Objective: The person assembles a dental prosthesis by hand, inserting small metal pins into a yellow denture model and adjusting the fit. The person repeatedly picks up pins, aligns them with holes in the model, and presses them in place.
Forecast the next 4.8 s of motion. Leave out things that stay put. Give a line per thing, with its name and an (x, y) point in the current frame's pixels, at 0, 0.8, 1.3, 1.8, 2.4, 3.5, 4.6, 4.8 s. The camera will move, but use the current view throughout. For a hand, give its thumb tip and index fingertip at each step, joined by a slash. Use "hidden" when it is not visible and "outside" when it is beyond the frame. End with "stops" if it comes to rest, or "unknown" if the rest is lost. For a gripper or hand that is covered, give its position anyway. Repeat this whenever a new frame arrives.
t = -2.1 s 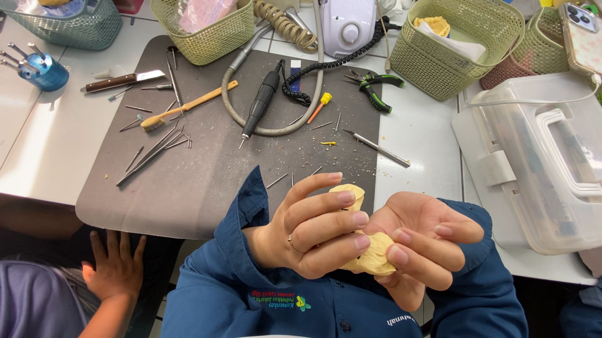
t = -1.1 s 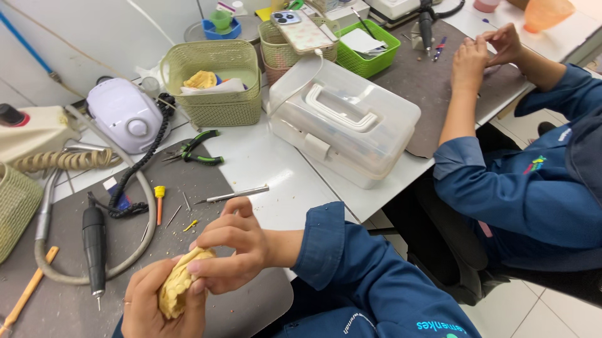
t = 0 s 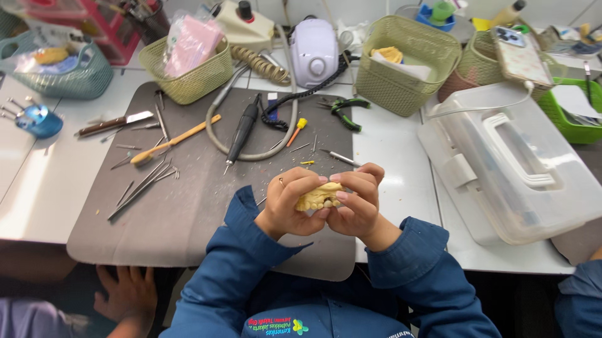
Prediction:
yellow dental model: (320, 196) (319, 205) (307, 142) (308, 150) (309, 156) stops
left hand: (330, 203)/(321, 177) (329, 213)/(315, 191) (317, 147)/(303, 128) (316, 154)/(307, 137) (316, 158)/(311, 144) (317, 159)/(314, 151) stops
right hand: (319, 202)/(342, 195) (322, 207)/(333, 209) (319, 145)/(321, 138) (320, 151)/(322, 147) (322, 153)/(323, 149) (322, 160)/(325, 156) (328, 157)/(330, 153) (326, 163)/(330, 160)

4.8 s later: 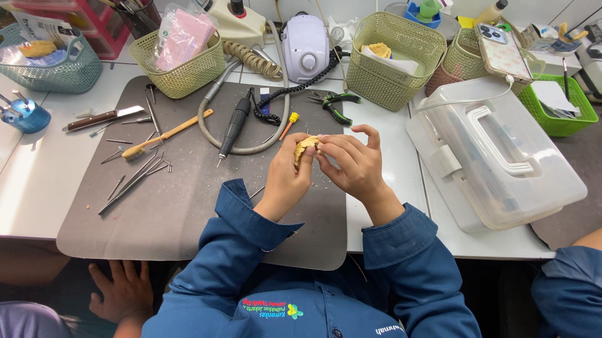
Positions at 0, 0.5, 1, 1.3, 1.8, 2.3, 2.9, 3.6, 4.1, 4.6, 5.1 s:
yellow dental model: (306, 148) (310, 145) (304, 145) (304, 153) (305, 158) (309, 164) (311, 163) (312, 160) (306, 162) (310, 157) (312, 153)
left hand: (311, 148)/(309, 140) (310, 147)/(311, 134) (312, 149)/(301, 129) (316, 156)/(301, 138) (312, 161)/(309, 144) (319, 168)/(311, 147) (321, 163)/(316, 150) (322, 157)/(317, 149) (319, 161)/(313, 150) (314, 165)/(307, 144) (321, 161)/(310, 139)
right hand: (318, 152)/(322, 149) (381, 133)/(389, 125) (372, 153)/(381, 146) (319, 166)/(322, 164) (323, 171)/(328, 163) (324, 168)/(332, 160) (325, 163)/(326, 158) (329, 156)/(325, 153) (326, 157)/(322, 153) (317, 159)/(321, 152) (322, 154)/(323, 148)

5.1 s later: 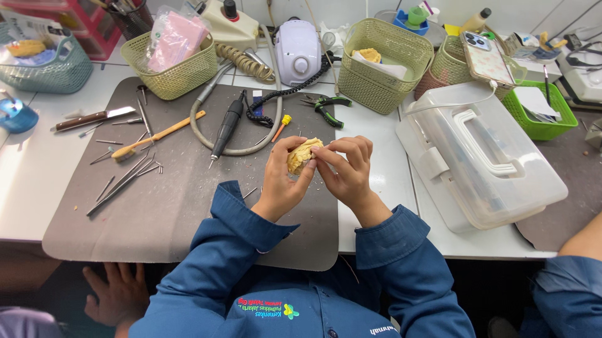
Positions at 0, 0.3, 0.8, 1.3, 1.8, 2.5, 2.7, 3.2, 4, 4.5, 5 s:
yellow dental model: (304, 155) (305, 153) (304, 153) (301, 154) (304, 169) (302, 200) (299, 200) (286, 198) (273, 155) (285, 151) (269, 152)
silver craft knife: (318, 149) (318, 149) (318, 149) (318, 149) (318, 149) (318, 149) (318, 149) (318, 149) (324, 154) (332, 132) (323, 142)
left hand: (313, 162)/(302, 141) (311, 158)/(302, 138) (309, 159)/(300, 138) (311, 161)/(298, 141) (314, 171)/(301, 157) (319, 207)/(296, 196) (311, 204)/(291, 192) (299, 203)/(277, 187) (262, 142)/(273, 138) (287, 146)/(287, 140) (272, 148)/(267, 142)
right hand: (314, 155)/(315, 149) (313, 154)/(314, 149) (313, 152)/(315, 149) (309, 156)/(313, 157) (311, 166)/(327, 159) (314, 164)/(319, 158) (318, 158)/(318, 156) (333, 137)/(331, 133) (327, 159)/(330, 157) (337, 140)/(338, 136) (327, 146)/(327, 142)

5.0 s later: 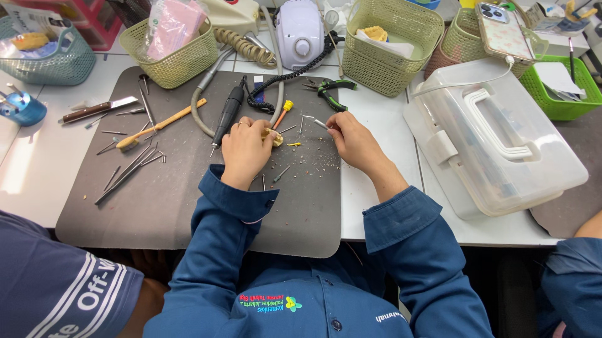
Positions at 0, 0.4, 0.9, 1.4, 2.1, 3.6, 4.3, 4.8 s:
yellow dental model: (270, 137) (255, 138) stops
silver craft knife: (323, 125) (325, 119) (327, 109) (336, 124) (307, 135) stops
left hand: (274, 134)/(269, 127) (306, 174)/(299, 166) (308, 175)/(302, 170) (301, 129)/(302, 127) (297, 128)/(299, 123) stops
right hand: (330, 130)/(330, 126) (331, 125)/(328, 116) (334, 119)/(331, 104) (331, 122)/(329, 115) (309, 141)/(307, 124) stops

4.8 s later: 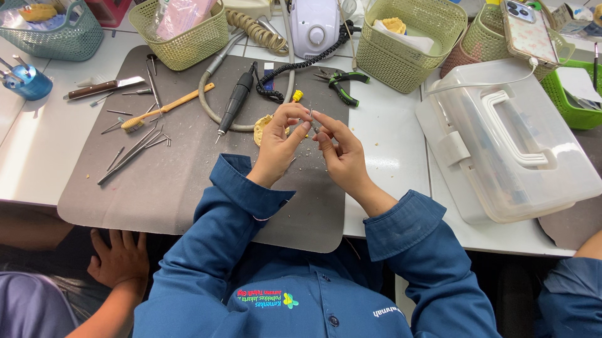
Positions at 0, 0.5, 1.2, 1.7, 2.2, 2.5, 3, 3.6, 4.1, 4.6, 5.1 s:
right hand: (318, 138)/(314, 115) (317, 137)/(311, 118) (320, 133)/(312, 115) (322, 132)/(314, 113) (319, 134)/(311, 117) (325, 128)/(319, 110) (318, 134)/(313, 115) stops

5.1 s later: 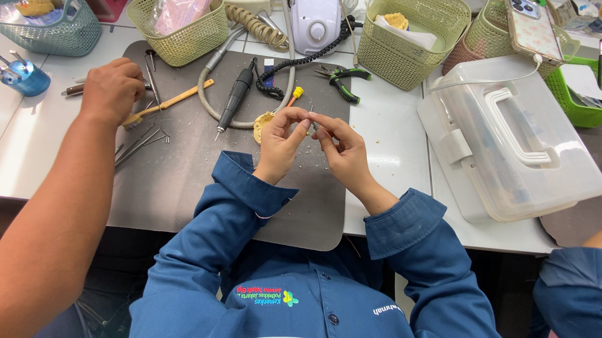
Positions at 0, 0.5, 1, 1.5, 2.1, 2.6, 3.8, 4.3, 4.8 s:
left hand: (307, 123)/(307, 117) (307, 120)/(309, 114) (306, 120)/(305, 111) (305, 119)/(294, 100) (304, 118)/(292, 102) (304, 116)/(293, 98) stops

